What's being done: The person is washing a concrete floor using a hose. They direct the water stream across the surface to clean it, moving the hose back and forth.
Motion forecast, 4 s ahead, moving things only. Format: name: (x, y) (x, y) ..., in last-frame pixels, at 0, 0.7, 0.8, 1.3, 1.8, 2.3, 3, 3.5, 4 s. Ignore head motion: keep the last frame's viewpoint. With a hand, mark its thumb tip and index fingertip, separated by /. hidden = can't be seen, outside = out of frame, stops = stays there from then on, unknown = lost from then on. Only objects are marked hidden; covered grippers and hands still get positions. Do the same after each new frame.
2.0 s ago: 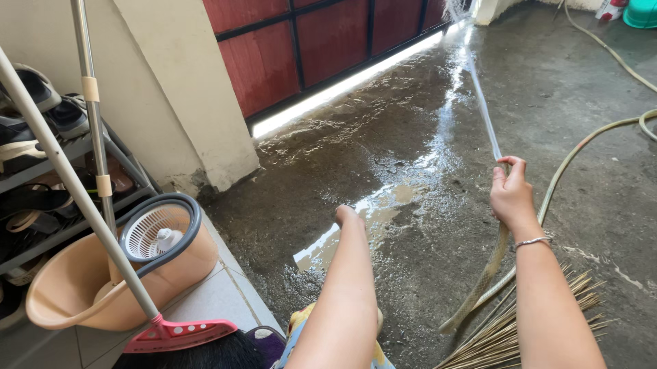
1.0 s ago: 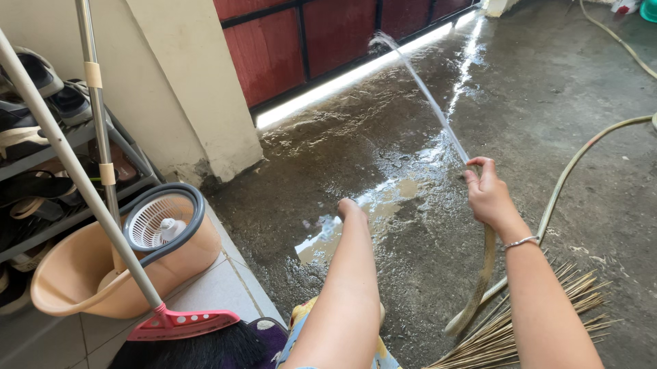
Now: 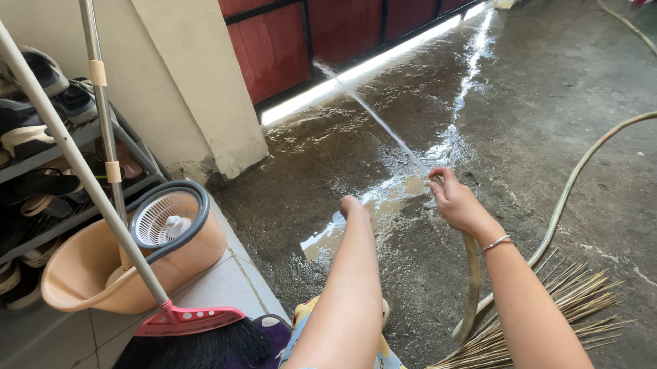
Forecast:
right hand: (431, 185)/(429, 180) (403, 196)/(401, 192) (398, 197)/(397, 192) (417, 185)/(417, 180) (438, 176)/(442, 171) (473, 165)/(479, 158) (469, 162)/(472, 155) (463, 163)/(465, 154) (451, 167)/(450, 159)

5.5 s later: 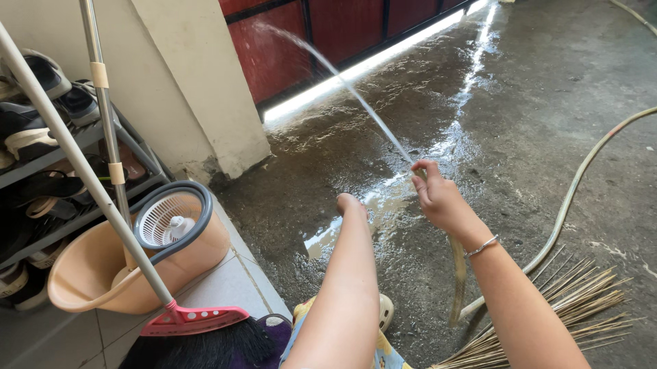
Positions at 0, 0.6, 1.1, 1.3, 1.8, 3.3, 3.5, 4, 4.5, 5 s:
pale yellow-green garden hose: (563, 211) (562, 209) (565, 206) (574, 205) (580, 210) (562, 208) stops
left hand: (343, 200)/(352, 198) (339, 197)/(352, 196) (391, 127)/(402, 130) (412, 119)/(424, 119) (408, 129)/(413, 129) (342, 184)/(347, 189) (352, 186)/(357, 190) (345, 179)/(350, 192) (330, 183)/(338, 195) (329, 183)/(338, 195)
right hand: (414, 178)/(413, 173) (445, 166)/(449, 161) (470, 166)/(475, 157) (479, 162)/(485, 153) (459, 164)/(464, 155) (400, 216)/(401, 200) (398, 220)/(399, 213) (371, 227)/(373, 220) (374, 220)/(377, 214) (380, 214)/(381, 208)

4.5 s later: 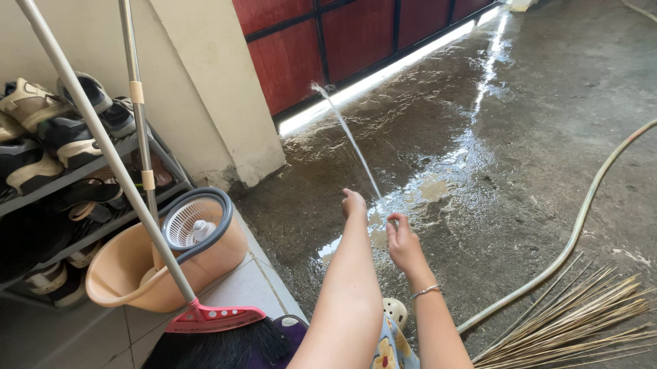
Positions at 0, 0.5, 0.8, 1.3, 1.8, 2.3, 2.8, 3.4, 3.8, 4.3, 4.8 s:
left hand: (345, 189)/(352, 201) (344, 189)/(353, 201) (342, 190)/(352, 202) (333, 190)/(343, 200) (331, 190)/(342, 201) (330, 190)/(340, 202) (332, 190)/(342, 201) (347, 189)/(355, 201) (350, 190)/(354, 202) (338, 189)/(347, 200) (319, 190)/(330, 200)
right hand: (388, 225)/(391, 220) (393, 220)/(395, 213) (397, 213)/(400, 205) (398, 193)/(398, 184) (381, 202)/(379, 196) (395, 196)/(397, 189) (407, 182)/(409, 176) (459, 156)/(461, 150) (419, 199)/(418, 196) (365, 241)/(365, 235) (364, 233)/(366, 228)

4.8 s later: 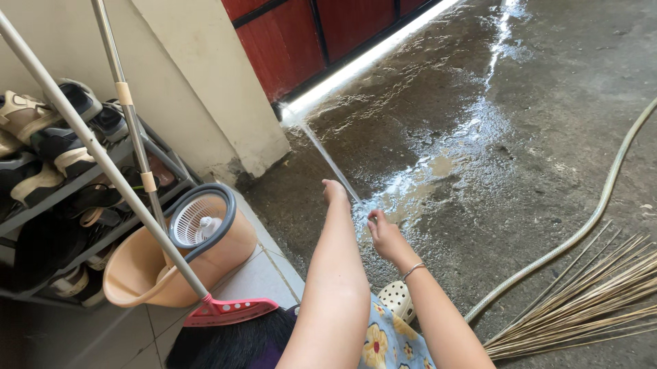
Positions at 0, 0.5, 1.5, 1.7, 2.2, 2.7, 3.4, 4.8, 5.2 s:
pale yellow-green garden hose: (602, 205) (601, 208) (578, 227) (574, 223) (548, 236) (538, 244) (551, 234) (542, 236) (546, 235)
left hand: (323, 179)/(336, 189) (327, 180)/(340, 190) (338, 179)/(344, 193) (334, 183)/(328, 203) (336, 178)/(327, 198) (329, 178)/(321, 196) (338, 176)/(331, 193) (333, 174)/(336, 189) (333, 175)/(337, 190)
right hand: (369, 222)/(371, 216) (368, 223)/(370, 217) (366, 234)/(366, 222) (360, 240)/(363, 220) (353, 253)/(351, 256) (343, 249)/(343, 253) (351, 241)/(353, 243) (350, 245)/(349, 254) (350, 238)/(351, 248)

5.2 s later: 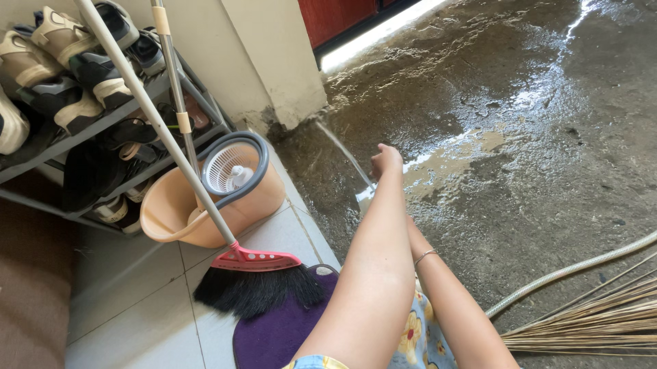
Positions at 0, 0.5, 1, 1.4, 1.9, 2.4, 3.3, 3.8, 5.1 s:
pale yellow-green garden hose: (620, 251) (626, 254) (622, 255) (621, 254) (633, 254) outside outside outside outside
left hand: (378, 144)/(378, 161) (379, 145)/(381, 160) (376, 145)/(382, 160) (375, 145)/(380, 160) (375, 146)/(378, 162) (379, 149)/(379, 164) (415, 155)/(417, 169) (417, 151)/(417, 167) (439, 158)/(438, 173)
right hand: (385, 214)/(383, 223) (399, 203)/(401, 195) (399, 201)/(405, 193) (404, 197)/(407, 191) (410, 192)/(414, 187) (431, 183)/(436, 177) (550, 124)/(555, 117) (571, 143)/(583, 138) (626, 123)/(627, 118)

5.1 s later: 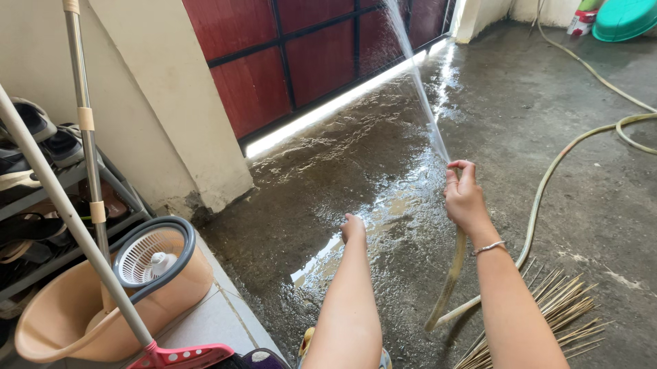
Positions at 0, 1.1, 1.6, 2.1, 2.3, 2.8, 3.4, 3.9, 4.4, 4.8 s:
left hand: (346, 213)/(348, 227) (331, 211)/(334, 224) (327, 211)/(331, 225) (327, 211)/(333, 225) (326, 212)/(332, 224) (326, 211)/(330, 224) (333, 209)/(337, 222) (389, 210)/(385, 214) (423, 207)/(431, 204) (417, 229)/(422, 233)
right hand: (450, 171)/(450, 168) (433, 171)/(431, 166) (451, 179)/(453, 180) (443, 184)/(448, 183) (441, 182)/(446, 182) (464, 174)/(469, 175) (468, 187)/(474, 186) (445, 232)/(449, 224) (428, 230)/(432, 221) (449, 242)/(455, 239)

